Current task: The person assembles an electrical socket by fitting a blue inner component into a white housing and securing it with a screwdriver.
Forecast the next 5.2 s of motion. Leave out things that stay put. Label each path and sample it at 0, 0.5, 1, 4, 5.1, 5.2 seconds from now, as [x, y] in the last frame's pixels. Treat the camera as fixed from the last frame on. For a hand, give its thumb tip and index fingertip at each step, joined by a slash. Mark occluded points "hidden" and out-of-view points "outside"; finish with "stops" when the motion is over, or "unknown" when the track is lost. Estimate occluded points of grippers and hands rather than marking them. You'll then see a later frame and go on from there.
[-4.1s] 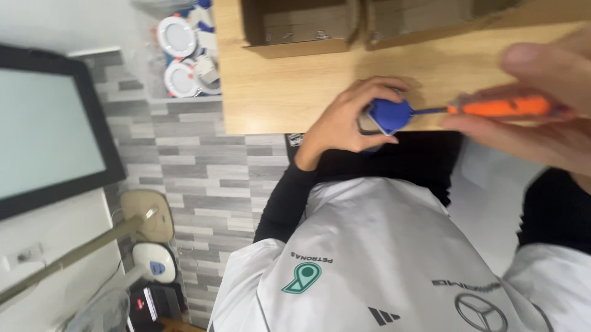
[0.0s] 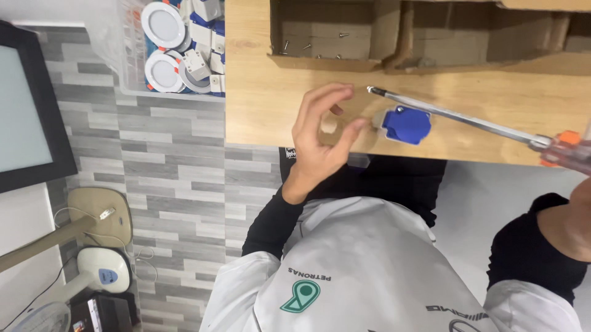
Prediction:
blue and white electrical socket: [404, 124] [404, 124] [404, 124] [420, 116] stops
orange-handled screwdriver: hidden [516, 204] [536, 242] [554, 66] [571, 110] outside
small silver screw: hidden [374, 165] [404, 188] [499, 106] [523, 94] [526, 94]
left hand: [363, 117]/[349, 93] [376, 173]/[381, 169] [393, 176]/[404, 170] [434, 133]/[426, 100] [435, 131]/[428, 97] [433, 131]/[423, 97]

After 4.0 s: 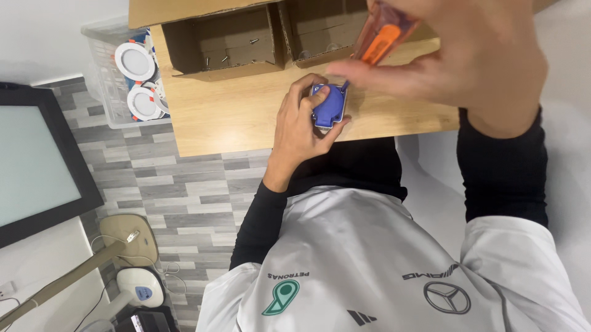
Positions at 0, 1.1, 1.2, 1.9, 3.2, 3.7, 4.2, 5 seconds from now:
blue and white electrical socket: [328, 105] [329, 103] [329, 103] [329, 105] [322, 117] [324, 117] [325, 114] [321, 110]
orange-handled screwdriver: [374, 44] [390, 81] [399, 88] [380, 64] hidden [343, 75] [370, 78] [403, 81]
small silver screw: [344, 89] [347, 75] [347, 75] [347, 75] hidden [329, 128] [329, 112] [330, 92]
left hand: [348, 118]/[325, 90] [350, 116]/[326, 87] [350, 117]/[325, 88] [350, 119]/[325, 91] [338, 136]/[322, 102] [339, 135]/[322, 101] [340, 131]/[322, 98] [340, 132]/[317, 94]
right hand: [324, 68]/[388, 17] [404, 94]/[349, 59] [429, 96]/[345, 61] [379, 87]/[348, 24] unknown

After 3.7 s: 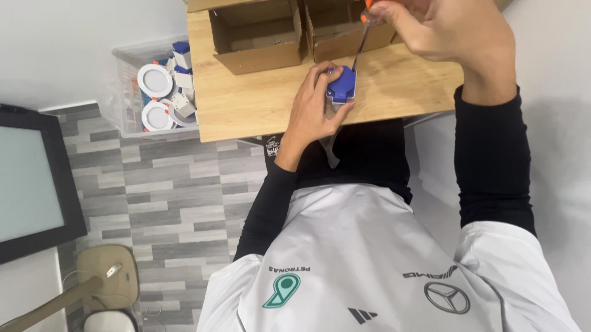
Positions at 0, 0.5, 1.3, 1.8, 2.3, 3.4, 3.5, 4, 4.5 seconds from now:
orange-handled screwdriver: [368, 18] [385, 30] [406, 44] [371, 34] [338, 25] [391, 34] [406, 45] [413, 84] [416, 95]
small silver screw: hidden hidden hidden hidden hidden [285, 31] [298, 42] [304, 79] [310, 95]
left hand: [353, 103]/[339, 73] [353, 103]/[338, 71] [352, 105]/[335, 65] [352, 110]/[341, 73] [347, 108]/[336, 73] [314, 98]/[302, 74] [303, 97]/[296, 76] [305, 90]/[301, 71] [311, 95]/[310, 88]

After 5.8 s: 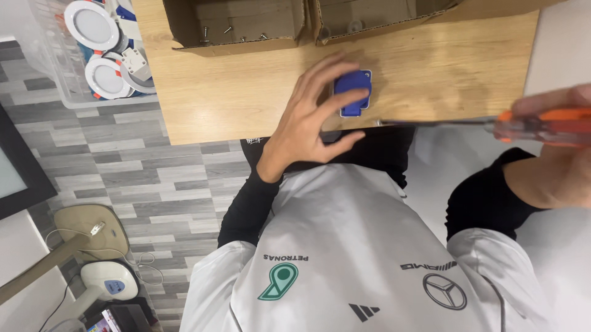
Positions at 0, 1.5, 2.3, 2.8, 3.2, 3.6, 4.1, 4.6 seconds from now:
blue and white electrical socket: [353, 92] [355, 103] stops
orange-handled screwdriver: [499, 126] [470, 111] [462, 121] [466, 108] [451, 111] [451, 117] [441, 117] [449, 100]
small silver screw: [380, 122] [379, 100] [378, 102] [380, 103] [379, 103] [377, 102] [385, 102] [382, 101]
left hand: [366, 133]/[366, 94] [367, 126]/[365, 74] [368, 126]/[365, 76] stops
right hand: outside/[574, 89] [472, 137]/[464, 52] [476, 145]/[457, 130] [415, 116]/[467, 113] [460, 132]/[472, 48] [434, 152]/[417, 125] [395, 156]/[461, 99] [417, 128]/[442, 73]

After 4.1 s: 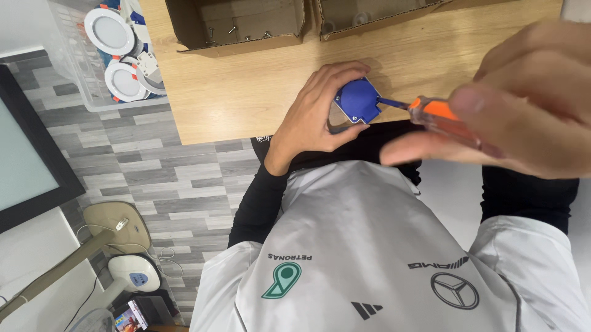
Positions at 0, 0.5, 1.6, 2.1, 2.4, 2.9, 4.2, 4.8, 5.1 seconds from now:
orange-handled screwdriver: [436, 113] [448, 95] [432, 118] [426, 110] [436, 126] [430, 119] [485, 100] [468, 52] [402, 65]
left hand: [369, 123]/[364, 75] [372, 124]/[366, 76] [373, 124]/[367, 74] [373, 123]/[368, 74] [373, 123]/[367, 75] [372, 123]/[367, 74] [374, 124]/[366, 75] [382, 130]/[358, 72] [373, 129]/[353, 73]
right hand: [392, 154]/[454, 94] [416, 124]/[439, 67] [423, 104]/[447, 137] [395, 140]/[441, 86] [462, 142]/[421, 126] [400, 128]/[484, 129] [502, 82]/[517, 91] [497, 50]/[586, 23] [418, 73]/[452, 44]

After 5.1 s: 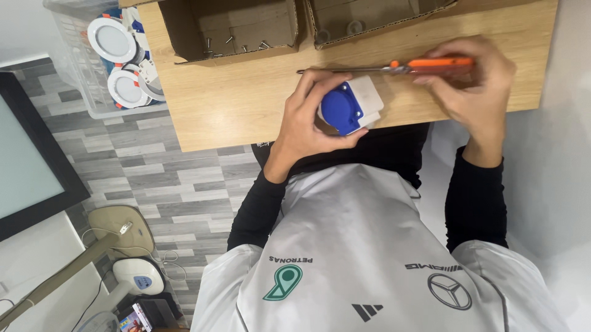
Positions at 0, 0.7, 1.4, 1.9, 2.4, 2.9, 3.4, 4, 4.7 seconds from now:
blue and white electrical socket: [351, 106] [357, 103] [357, 98] [363, 97] [363, 98] [364, 97] [364, 96] [360, 97] [359, 94]
orange-handled screwdriver: [395, 67] [379, 65] stops
left hand: [367, 131]/[346, 77] [359, 125]/[350, 90] [359, 126]/[339, 67] [360, 120]/[349, 81] [359, 122]/[353, 79] [368, 138]/[352, 70] [361, 124]/[354, 92] [359, 129]/[351, 84] [357, 116]/[348, 67]
right hand: [412, 75]/[445, 46] [402, 94]/[410, 71] [372, 121]/[382, 76] [379, 112]/[380, 68] [383, 120]/[381, 63] [384, 119]/[379, 75] [390, 110]/[379, 64] [400, 124]/[384, 56] [373, 124]/[385, 77]

